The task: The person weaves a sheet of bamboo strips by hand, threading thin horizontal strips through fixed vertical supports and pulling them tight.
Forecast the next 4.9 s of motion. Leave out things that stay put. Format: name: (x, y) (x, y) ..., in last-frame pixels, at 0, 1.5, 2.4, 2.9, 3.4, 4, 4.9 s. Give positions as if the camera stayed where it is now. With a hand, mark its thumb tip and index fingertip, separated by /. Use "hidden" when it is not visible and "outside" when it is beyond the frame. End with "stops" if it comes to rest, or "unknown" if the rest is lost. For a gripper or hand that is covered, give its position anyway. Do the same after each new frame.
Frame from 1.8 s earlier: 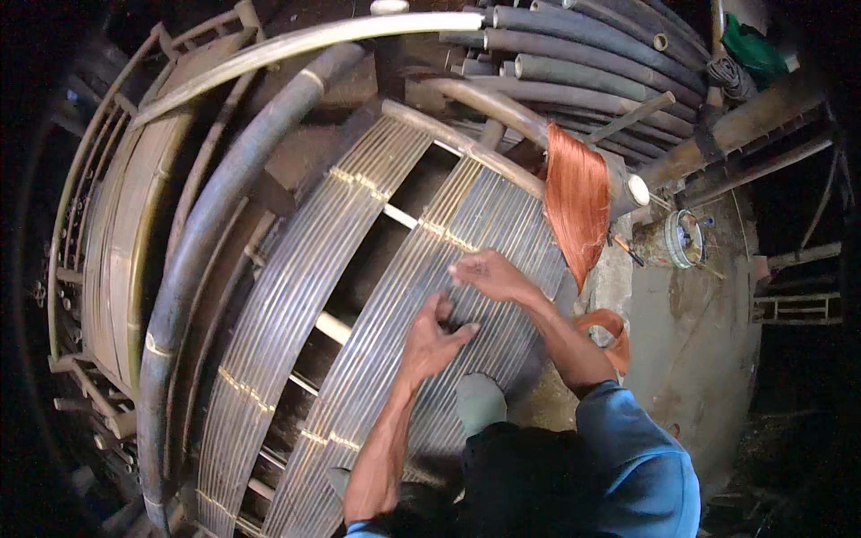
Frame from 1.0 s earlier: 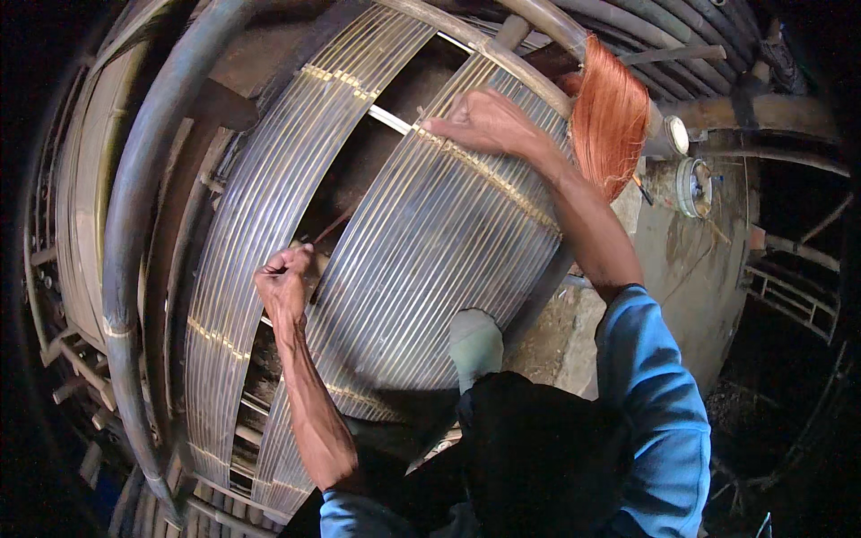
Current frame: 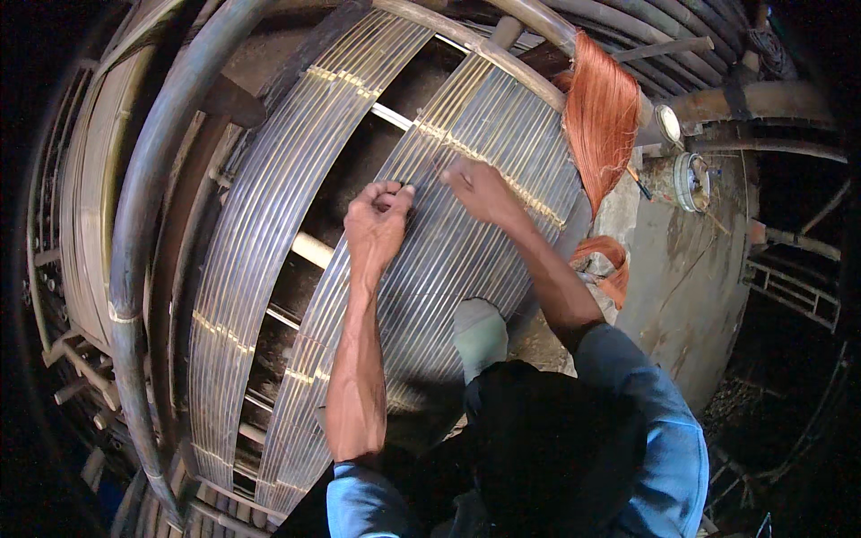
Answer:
long thin bamboo slat: hidden hidden hidden hidden (303, 331) (300, 333) (283, 320)
thin orange twine: (424, 178) (380, 107) (535, 132) (545, 174) (431, 140) (433, 124) (419, 130)
left hand: (408, 190)/(396, 192) (378, 144)/(370, 152) (377, 156)/(374, 162) (373, 139)/(377, 140) (398, 138)/(410, 149) (393, 143)/(399, 148) (340, 206)/(332, 221)
right hand: (442, 180)/(448, 185) (404, 115)/(382, 113) (690, 152)/(679, 158) (667, 206)/(678, 203) (433, 145)/(438, 132) (464, 80)/(444, 98) (423, 134)/(415, 158)

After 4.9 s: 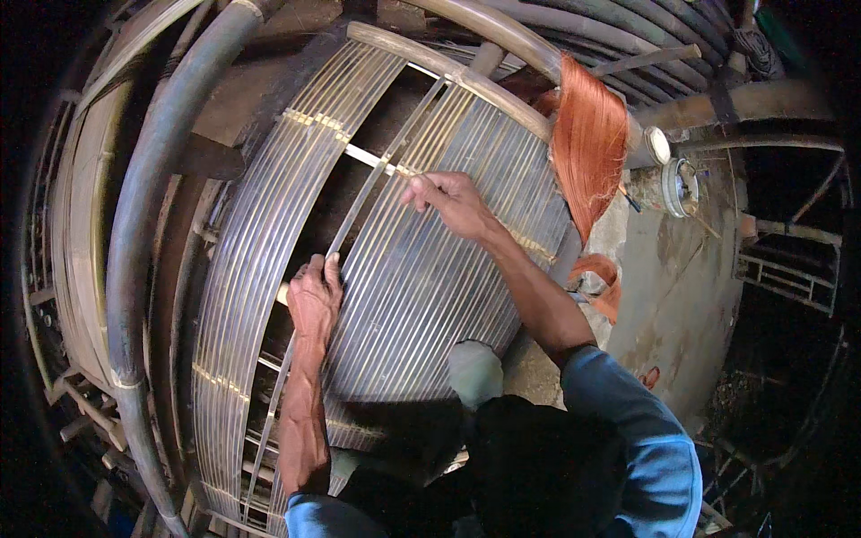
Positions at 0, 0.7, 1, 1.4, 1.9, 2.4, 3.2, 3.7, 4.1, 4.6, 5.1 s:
long thin bamboo slat: (285, 369) (284, 403) (286, 415) (293, 408) (296, 399) (292, 393) (289, 404) stops
thin orange twine: (409, 175) hidden hidden hidden hidden (413, 172) (363, 288) (352, 176) (373, 135) (399, 181) (439, 348)
left hand: (334, 254)/(327, 268) (315, 321)/(289, 316) (319, 347)/(296, 344) (306, 357)/(294, 356) (290, 384)/(292, 391) (286, 379)/(281, 382) (326, 291)/(349, 305) (315, 255)/(312, 250) (374, 167)/(373, 176) (404, 207)/(398, 188) (462, 485)/(428, 493)
right hand: (413, 181)/(406, 203) (425, 177)/(433, 163) (345, 259)/(346, 245) (347, 250)/(357, 237) (389, 181)/(402, 166) (418, 175)/(433, 174) (383, 293)/(373, 258) (391, 145)/(402, 136) (386, 154)/(383, 155) (415, 191)/(417, 185) (457, 346)/(464, 322)

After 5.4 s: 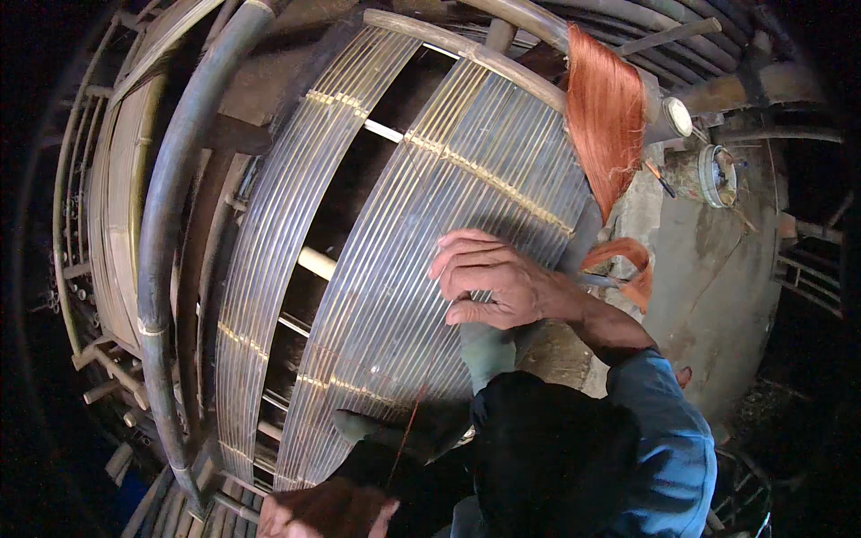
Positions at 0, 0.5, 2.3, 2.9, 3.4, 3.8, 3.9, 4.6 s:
thin orange twine: (410, 424) (393, 469) hidden hidden hidden hidden hidden hidden
thin orange twine: hidden hidden (298, 342) (309, 285) (289, 405) (310, 372) (322, 365) (292, 322)
thin orange twine: hidden hidden hidden hidden hidden (300, 424) (300, 424) (319, 420)
left hand: (382, 491)/(354, 492) (285, 484)/(277, 479) (266, 419)/(269, 418) (320, 299)/(326, 304) (304, 333)/(286, 314) (353, 391)/(355, 388) (353, 399)/(356, 398) (338, 420)/(343, 439)
right hand: (451, 327)/(464, 302) (488, 325)/(519, 308) (300, 334)/(298, 329) (311, 304)/(314, 294) (297, 511)/(315, 491) (250, 295)/(262, 263) (284, 300)/(293, 278) (322, 319)/(345, 304)

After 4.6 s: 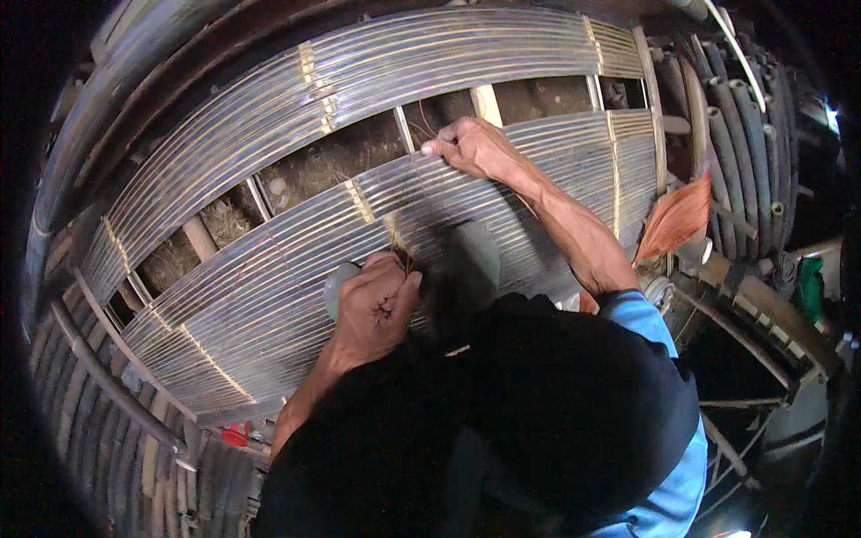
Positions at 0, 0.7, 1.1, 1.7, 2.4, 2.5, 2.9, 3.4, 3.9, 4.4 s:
thin orange twine: (324, 258) (374, 267) (256, 276) (292, 270) (279, 282) (264, 279) (301, 234) (240, 290) (242, 240) (278, 304)
left hand: (410, 272)/(393, 300) (336, 289)/(346, 326) (274, 439)/(281, 433) (257, 272)/(242, 272) (202, 318)/(210, 315) (167, 318)/(173, 315) (261, 195)/(263, 194) (262, 206)/(263, 179) (251, 299)/(259, 291) (271, 355)/(276, 359)
right hand: (425, 151)/(448, 158) (389, 256)/(411, 233) (320, 202)/(326, 194) (297, 212)/(314, 206) (295, 293)/(280, 266) (282, 293)/(268, 260) (289, 192)/(294, 178) (281, 317)/(298, 307) (236, 173)/(249, 102) (261, 296)/(259, 260)

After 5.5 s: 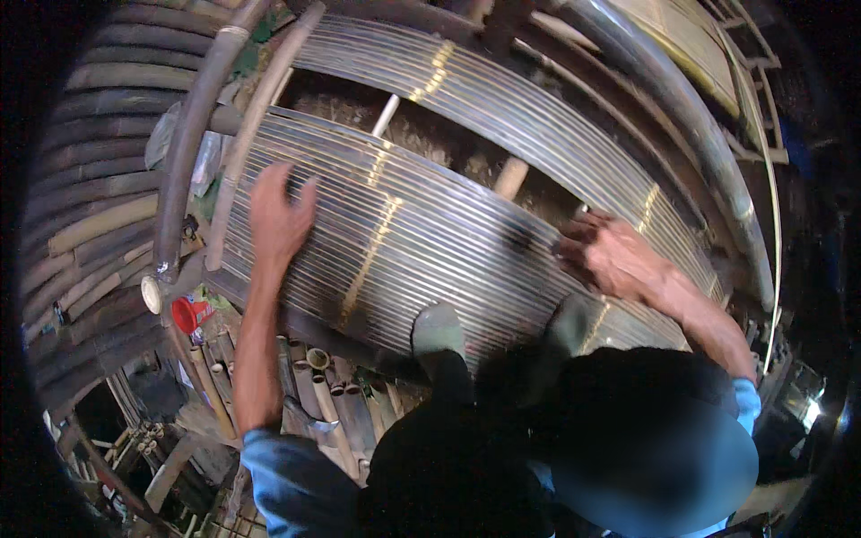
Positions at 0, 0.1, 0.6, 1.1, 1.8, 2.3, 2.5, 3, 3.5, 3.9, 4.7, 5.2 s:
long thin bamboo slat: (545, 225) (545, 225) (545, 225) (585, 247) (596, 253) (596, 253) (596, 253) (601, 260) stops
thin orange twine: hidden hidden hidden (360, 189) (355, 177) (368, 162) (390, 137) (308, 200) (296, 235) (343, 200) (354, 180) (346, 185)
left hand: (313, 183)/(294, 164) (354, 137)/(335, 116) (367, 148)/(358, 128) (358, 155)/(351, 151) (256, 105)/(264, 91) (368, 112)/(376, 97) (384, 129)/(402, 97) (205, 290)/(199, 318) (175, 338)/(198, 356) (149, 387)/(147, 382) (314, 196)/(307, 195) (316, 211)/(310, 209)
right hand: (570, 268)/(567, 255) (606, 269)/(597, 254) (575, 231)/(568, 216) (434, 165)/(448, 175) (416, 133)/(420, 123) (415, 129)/(408, 132) (407, 137)/(398, 137) (420, 143)/(424, 152) (419, 152)/(430, 167) (412, 153)/(421, 169) (415, 156)/(427, 165) (417, 154)/(434, 167)

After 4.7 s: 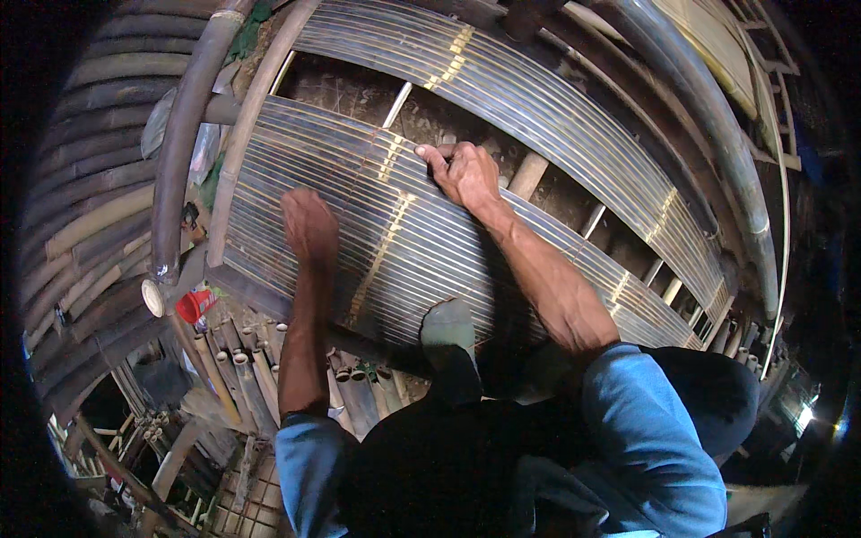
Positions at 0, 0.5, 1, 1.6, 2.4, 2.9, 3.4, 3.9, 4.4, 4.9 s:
long thin bamboo slat: (613, 261) (614, 264) (617, 264) (617, 259) (620, 256) (622, 255) (623, 250) (629, 254) (628, 262) (627, 262)
thin orange twine: (355, 172) (347, 180) (349, 182) (307, 147) (256, 161) (310, 132) (397, 112) (404, 114) (291, 182) (324, 182)
left hand: (314, 191)/(306, 190) (317, 208)/(310, 205) (306, 213)/(305, 225) (212, 136)/(215, 164) (149, 202)/(161, 221) (228, 117)/(237, 101) (389, 101)/(391, 98) (394, 119)/(390, 65) (197, 255)/(202, 270) (249, 240)/(232, 238)
right hand: (421, 149)/(433, 157) (423, 147)/(441, 158) (426, 144)/(443, 159) (432, 148)/(451, 154) (463, 152)/(471, 149) (455, 145)/(466, 157) (403, 114)/(400, 113) (416, 118)/(410, 124) (445, 133)/(452, 135) (445, 147)/(457, 163)

